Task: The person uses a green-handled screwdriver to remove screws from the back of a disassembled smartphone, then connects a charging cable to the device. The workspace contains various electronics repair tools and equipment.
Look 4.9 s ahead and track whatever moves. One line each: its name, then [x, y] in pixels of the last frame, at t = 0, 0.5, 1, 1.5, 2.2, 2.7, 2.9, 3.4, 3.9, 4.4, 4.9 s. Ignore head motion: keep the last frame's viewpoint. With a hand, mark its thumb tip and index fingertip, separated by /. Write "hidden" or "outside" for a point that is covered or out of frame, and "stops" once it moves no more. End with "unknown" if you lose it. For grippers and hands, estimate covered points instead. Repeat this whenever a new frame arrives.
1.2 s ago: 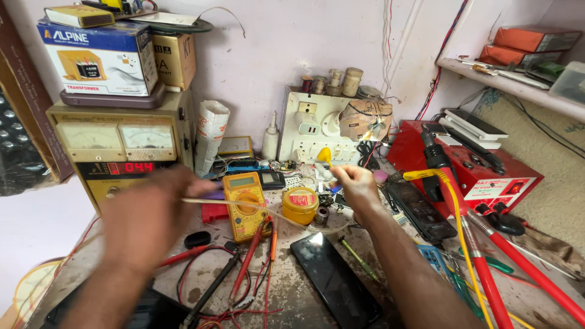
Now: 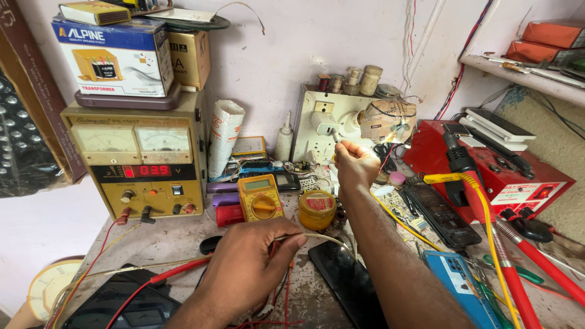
white charging cable: [324, 238] [322, 240] [319, 238] [332, 234] [377, 208] [395, 248] [402, 244] [358, 211] [373, 206] [458, 286] [450, 289]
left hand: [302, 240]/[298, 236] [299, 245]/[297, 241] [301, 244]/[297, 243] [295, 230]/[289, 225] [285, 235]/[283, 231] [304, 243]/[302, 235] [315, 247]/[313, 237] [321, 253]/[322, 239] [318, 257]/[320, 238] [332, 304]/[329, 265] [322, 270]/[318, 278]
right hand: [338, 145]/[339, 144] [337, 144]/[342, 142] [330, 141]/[331, 139] [317, 170]/[312, 170] [419, 226]/[407, 214] [331, 258]/[324, 227] [340, 244]/[331, 231] [388, 236]/[386, 197] [423, 221]/[416, 210] [378, 318]/[362, 291] [350, 327]/[392, 300]

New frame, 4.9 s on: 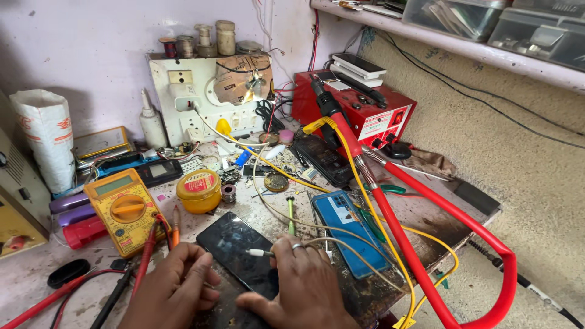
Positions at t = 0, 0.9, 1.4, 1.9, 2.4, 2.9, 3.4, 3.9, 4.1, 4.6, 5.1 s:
black smartphone: [239, 254] [177, 234] [173, 230] [165, 228] [157, 222] [168, 232] [230, 258] [230, 266] stops
white charging cable: [324, 228] [320, 225] [318, 222] [318, 221] [315, 218] [305, 226] stops
left hand: [209, 257]/[209, 265] [202, 246]/[206, 234] [186, 240]/[198, 229] [195, 246]/[197, 229] [217, 263]/[213, 247] [210, 259]/[211, 244] [215, 256]/[206, 244] [192, 252]/[190, 239] [193, 254]/[196, 235] [206, 260]/[213, 246] [221, 276]/[223, 268]
right hand: [241, 302]/[278, 259] [270, 251]/[268, 241] [250, 265]/[254, 250] [248, 267]/[255, 252] [241, 277]/[244, 261] [241, 305]/[255, 265] [234, 304]/[255, 238] [240, 311]/[252, 245] [235, 311]/[252, 249] [248, 302]/[260, 259] [303, 235]/[305, 220]

